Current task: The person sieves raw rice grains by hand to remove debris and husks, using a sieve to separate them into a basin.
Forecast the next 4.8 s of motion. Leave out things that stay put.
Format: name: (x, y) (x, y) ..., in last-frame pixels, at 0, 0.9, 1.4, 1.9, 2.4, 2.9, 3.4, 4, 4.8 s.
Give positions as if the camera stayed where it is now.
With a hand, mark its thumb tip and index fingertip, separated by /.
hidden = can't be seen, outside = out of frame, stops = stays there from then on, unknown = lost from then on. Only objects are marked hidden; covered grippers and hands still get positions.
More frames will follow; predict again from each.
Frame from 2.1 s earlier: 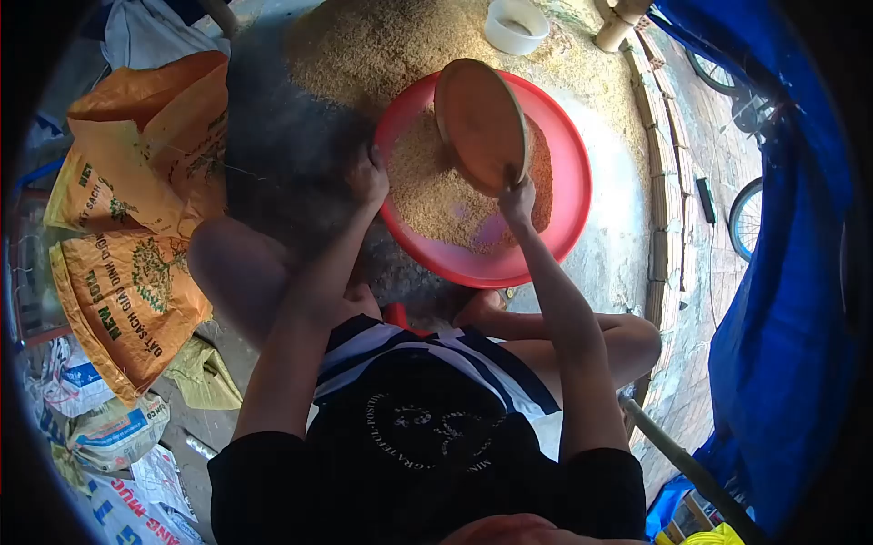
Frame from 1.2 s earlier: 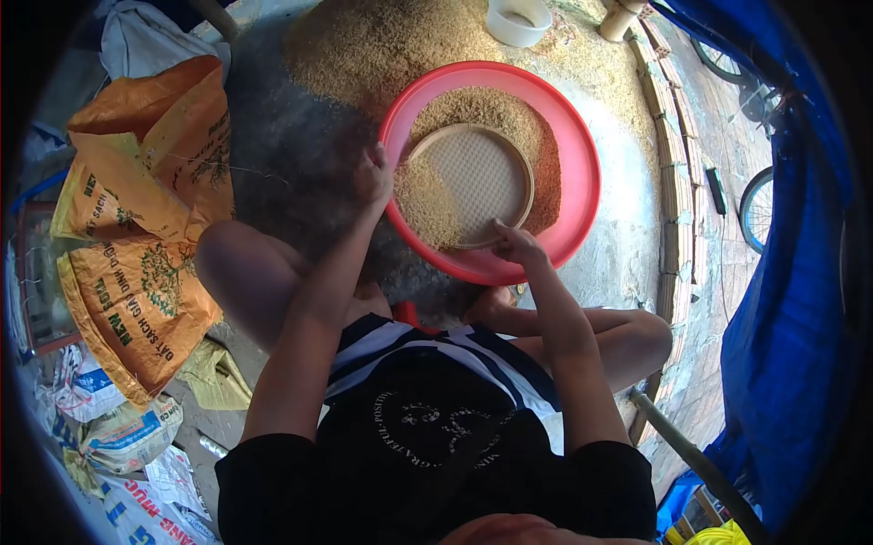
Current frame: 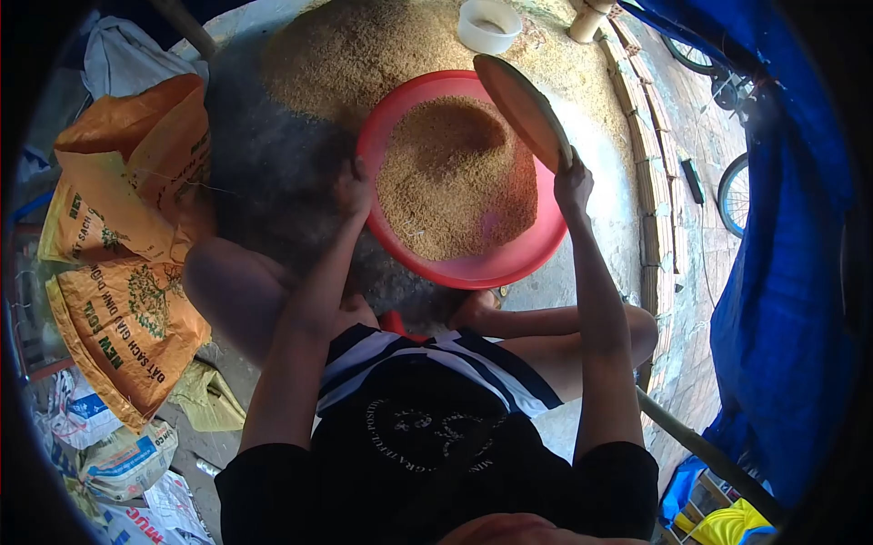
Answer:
round woven bamboo sieve: (522, 113) (482, 174) (466, 179) (481, 171) (475, 161) (455, 180) (455, 174) (461, 176) (470, 158)
left hand: (360, 159)/(355, 163) (361, 157)/(352, 163) (360, 157)/(354, 164) (361, 156)/(354, 161) (379, 125)/(385, 130) (387, 154)/(385, 167) (386, 154)/(386, 165) (392, 158)/(390, 168) (396, 144)/(397, 146)
right hand: (564, 158)/(566, 147) (495, 206)/(490, 212) (487, 210)/(485, 215) (507, 213)/(504, 217) (516, 195)/(512, 204) (512, 213)/(511, 218) (511, 209)/(516, 211) (520, 207)/(525, 212) (522, 208)/(523, 214)

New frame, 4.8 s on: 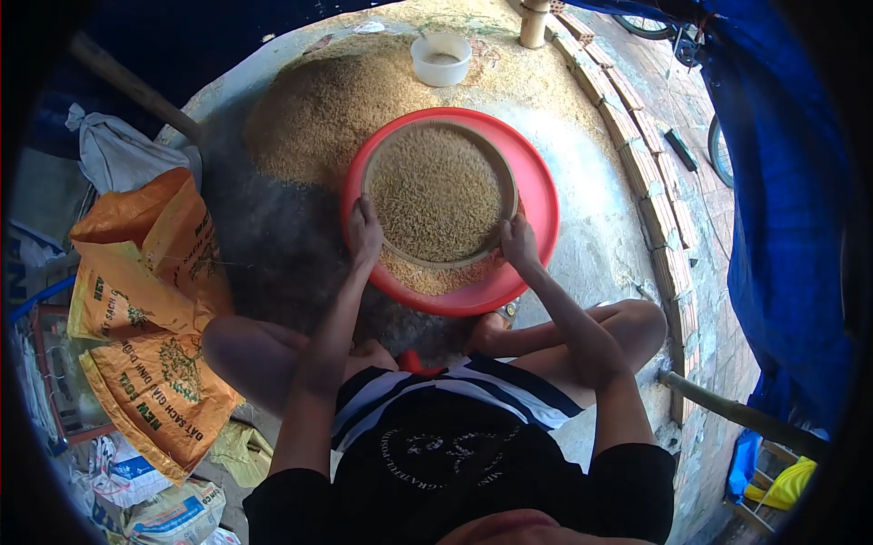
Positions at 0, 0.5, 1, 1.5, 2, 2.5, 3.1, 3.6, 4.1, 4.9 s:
round woven bamboo sieve: (439, 192) (445, 223) (442, 229) (434, 217) (438, 214) (435, 203) (439, 198) (437, 168) (442, 188) (443, 216)
left hand: (366, 196)/(371, 197) (379, 213)/(378, 224) (377, 210)/(378, 222) (370, 207)/(368, 218) (372, 208)/(374, 223) (363, 200)/(369, 210) (363, 196)/(369, 202) (347, 180)/(361, 183) (369, 188)/(372, 198) (380, 203)/(380, 210)
right hand: (502, 227)/(506, 232) (500, 249)/(503, 259) (493, 266)/(493, 275) (491, 244)/(491, 253) (496, 234)/(501, 241) (496, 224)/(503, 226) (499, 228)/(502, 229) (509, 215)/(507, 211) (506, 222)/(505, 229) (496, 243)/(494, 251)

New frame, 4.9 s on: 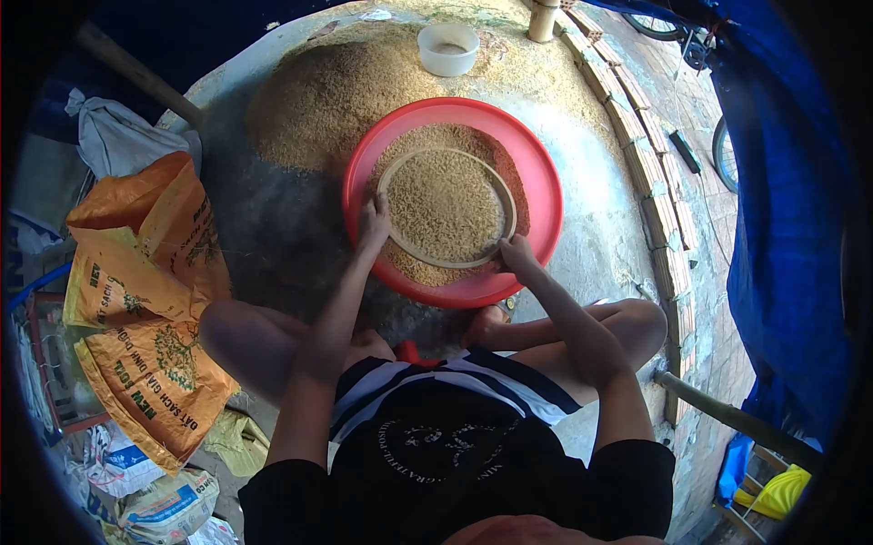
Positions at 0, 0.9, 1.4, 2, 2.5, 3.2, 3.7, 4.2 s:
round woven bamboo sieve: (446, 207) (443, 161) (443, 186) (445, 192) (441, 210) (446, 221) (455, 235) (449, 208)
left hand: (382, 192)/(382, 199) (353, 168)/(362, 177) (368, 183)/(368, 197) (371, 182)/(373, 196) (366, 191)/(369, 206) (380, 197)/(377, 208) (394, 205)/(393, 214) (386, 189)/(383, 194)
right hand: (499, 236)/(496, 244) (512, 212)/(515, 210) (504, 225)/(502, 227) (501, 229)/(500, 231) (498, 233)/(495, 237) (496, 252)/(490, 255) (494, 274)/(487, 280) (493, 247)/(488, 255)

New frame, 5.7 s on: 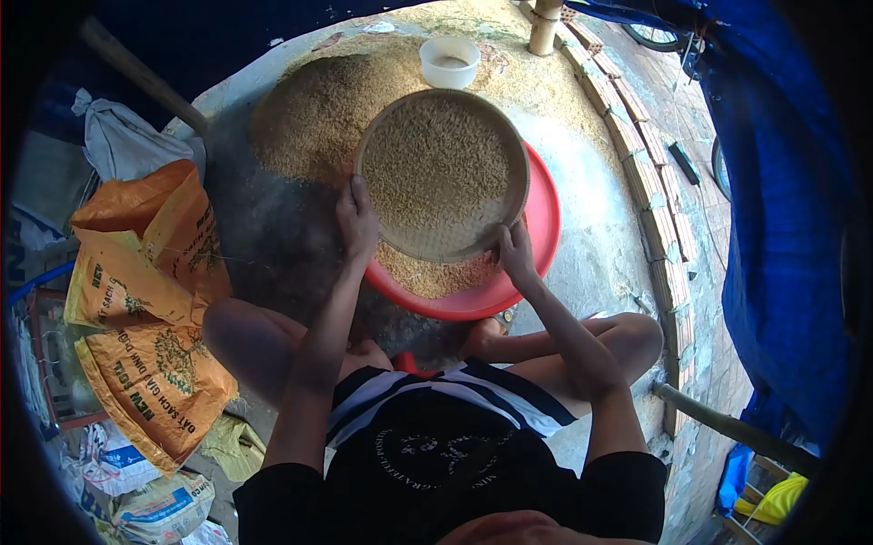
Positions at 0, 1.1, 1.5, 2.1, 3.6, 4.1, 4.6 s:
round woven bamboo sieve: (442, 176) (439, 218) (440, 198) (440, 192) (452, 210) (447, 171) (442, 183)
left hand: (358, 179)/(366, 184) (367, 206)/(371, 218) (361, 191)/(365, 194) (360, 183)/(367, 194) (384, 208)/(380, 209) (362, 184)/(372, 183) (362, 186)/(367, 187)
right hand: (503, 226)/(500, 222) (495, 247)/(491, 252) (495, 242)/(491, 244) (495, 242)/(490, 240) (507, 235)/(502, 241) (507, 231)/(507, 232) (506, 230)/(501, 231)

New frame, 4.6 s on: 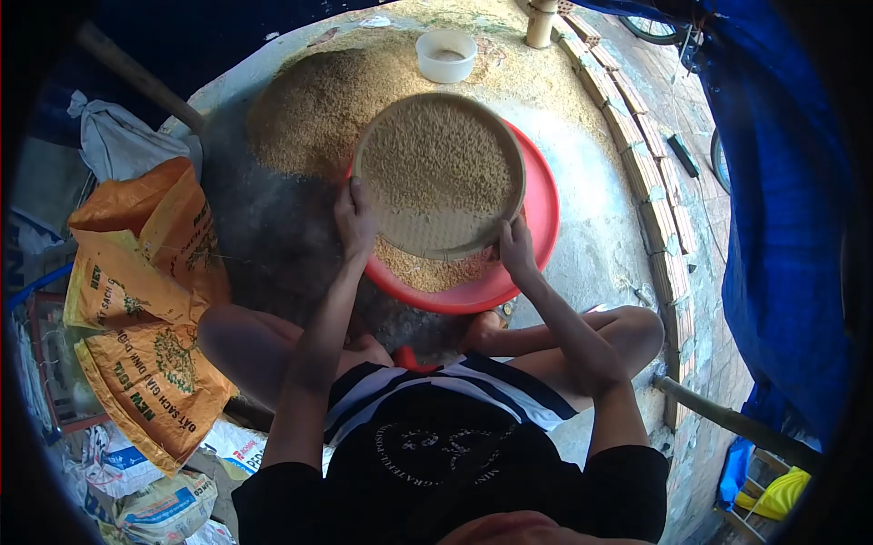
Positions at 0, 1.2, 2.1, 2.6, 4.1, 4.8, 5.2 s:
round woven bamboo sieve: (439, 176) (440, 179) (440, 183) (442, 154) (443, 192) (443, 162) (439, 214)
left hand: (359, 180)/(364, 181) (359, 184)/(364, 184) (361, 184)/(368, 192) (352, 169)/(360, 173) (373, 185)/(373, 187) (355, 172)/(363, 172) (374, 206)/(372, 208)
right hand: (504, 222)/(500, 223) (507, 222)/(502, 224) (502, 219)/(498, 220) (508, 215)/(504, 215) (495, 236)/(492, 240) (502, 221)/(505, 213) (487, 246)/(485, 245)

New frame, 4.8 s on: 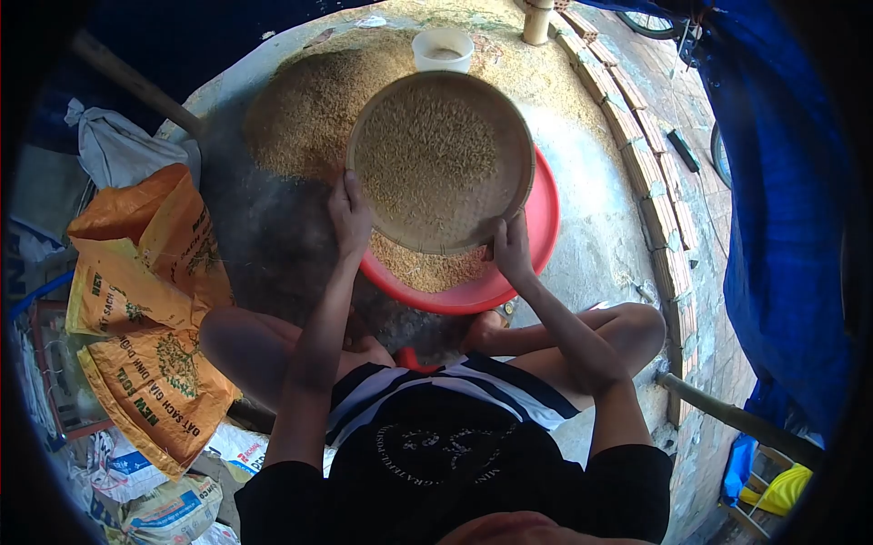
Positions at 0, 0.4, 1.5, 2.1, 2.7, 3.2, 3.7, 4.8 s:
round woven bamboo sieve: (441, 162) (438, 214) (440, 200) (439, 198) (442, 187) (445, 203) (430, 200) (440, 163)
left hand: (352, 174)/(360, 174) (372, 207)/(371, 210) (369, 200)/(371, 204) (365, 200)/(368, 203) (365, 197)/(368, 198) (371, 194)/(373, 202) (359, 191)/(358, 200) (348, 181)/(356, 190)
right hand: (501, 221)/(503, 212) (487, 245)/(485, 244) (496, 230)/(494, 230) (496, 233)/(493, 230) (501, 230)/(503, 223) (501, 241)/(491, 253) (491, 225)/(483, 235) (502, 227)/(502, 219)

